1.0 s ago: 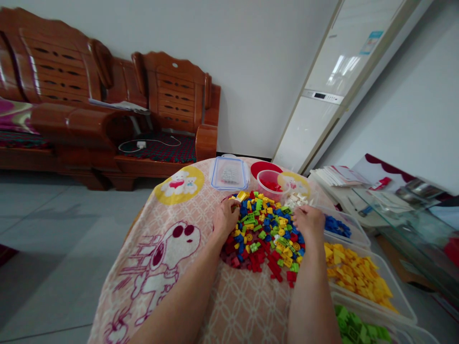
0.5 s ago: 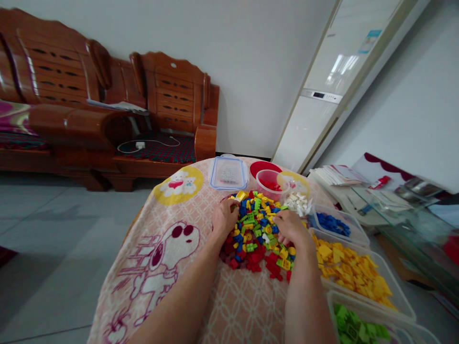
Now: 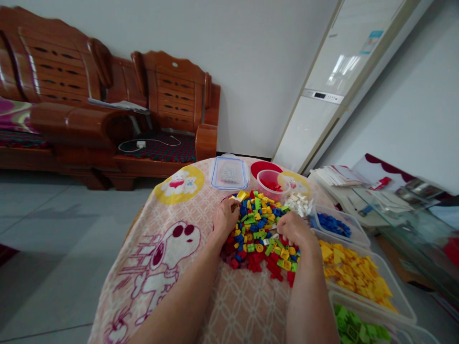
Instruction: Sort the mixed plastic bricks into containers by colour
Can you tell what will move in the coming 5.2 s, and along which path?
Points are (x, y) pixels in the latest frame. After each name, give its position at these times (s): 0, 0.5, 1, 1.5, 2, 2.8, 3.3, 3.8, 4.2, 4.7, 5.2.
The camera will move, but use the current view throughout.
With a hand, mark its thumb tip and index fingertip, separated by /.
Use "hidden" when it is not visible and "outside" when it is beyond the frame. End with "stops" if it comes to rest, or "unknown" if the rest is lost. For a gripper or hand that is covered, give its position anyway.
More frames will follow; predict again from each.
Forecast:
white brick: (275, 236) (276, 236) (280, 215) hidden hidden hidden hidden hidden hidden hidden hidden
white brick: (266, 242) (266, 242) (266, 242) (266, 242) (266, 242) (266, 242) (266, 242) (266, 242) (272, 230) (279, 217) hidden
right hand: (280, 230)/(278, 236) (280, 239)/(274, 240) (285, 215)/(283, 217) (295, 207)/(293, 205) (277, 228)/(273, 229) (276, 218)/(276, 223) unknown

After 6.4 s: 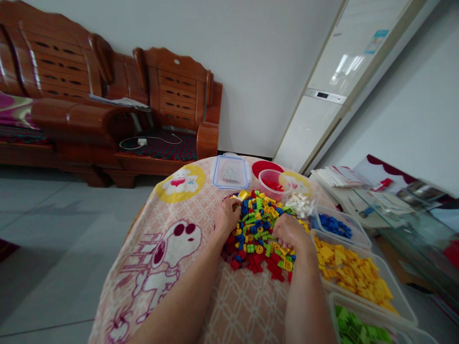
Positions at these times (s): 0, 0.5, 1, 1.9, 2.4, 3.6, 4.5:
left hand: (238, 208)/(242, 204) (231, 202)/(234, 199) (231, 204)/(235, 201) (234, 205)/(238, 202) stops

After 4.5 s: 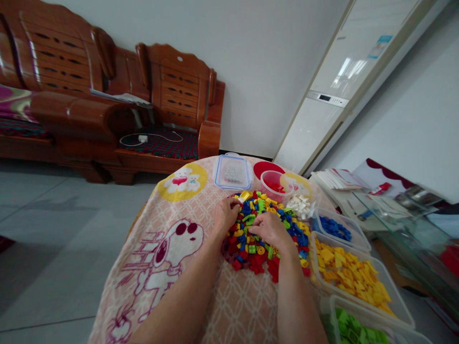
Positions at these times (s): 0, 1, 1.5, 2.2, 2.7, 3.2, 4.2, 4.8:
right hand: (250, 228)/(254, 232) (268, 209)/(268, 209) (323, 213)/(336, 211) (246, 223)/(239, 221) (244, 229)/(239, 228) stops

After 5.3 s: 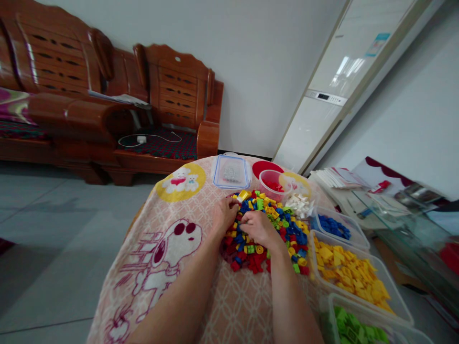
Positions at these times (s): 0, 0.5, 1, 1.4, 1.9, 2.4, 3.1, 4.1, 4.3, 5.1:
right hand: (243, 227)/(242, 228) (299, 205)/(302, 207) (313, 209)/(317, 206) (261, 211)/(259, 214) (228, 245)/(231, 239) (231, 242)/(231, 240) (233, 237)/(231, 233) (230, 238)/(231, 233) (231, 238)/(231, 233) (239, 217)/(240, 221)

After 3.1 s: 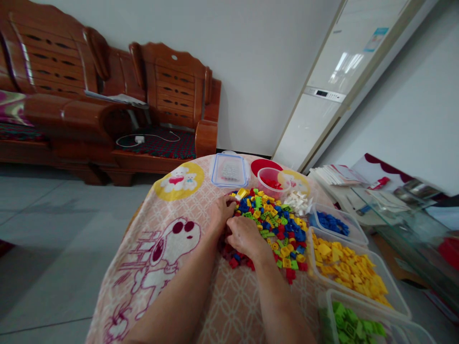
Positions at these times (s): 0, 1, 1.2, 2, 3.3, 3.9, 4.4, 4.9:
red brick: hidden hidden hidden (237, 219) hidden (304, 209) stops
right hand: (231, 235)/(229, 231) (229, 236)/(230, 231) (230, 235)/(230, 231) (237, 215)/(238, 218) (301, 201)/(302, 201) (234, 241)/(239, 237) (246, 234)/(238, 230) (287, 205)/(285, 205)

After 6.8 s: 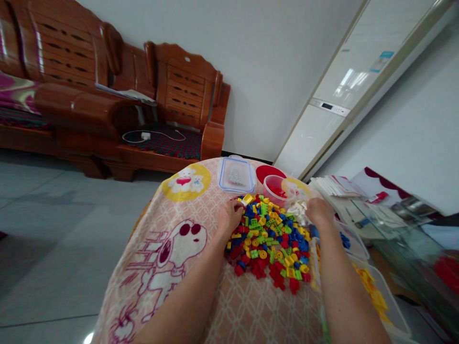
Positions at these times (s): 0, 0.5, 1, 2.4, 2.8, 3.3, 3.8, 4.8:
right hand: (310, 210)/(307, 210) (293, 205)/(288, 204) (277, 225)/(274, 224) (300, 221)/(300, 221) (320, 222)/(322, 219) (263, 245)/(267, 250) (270, 230)/(271, 232) (273, 227)/(271, 227)

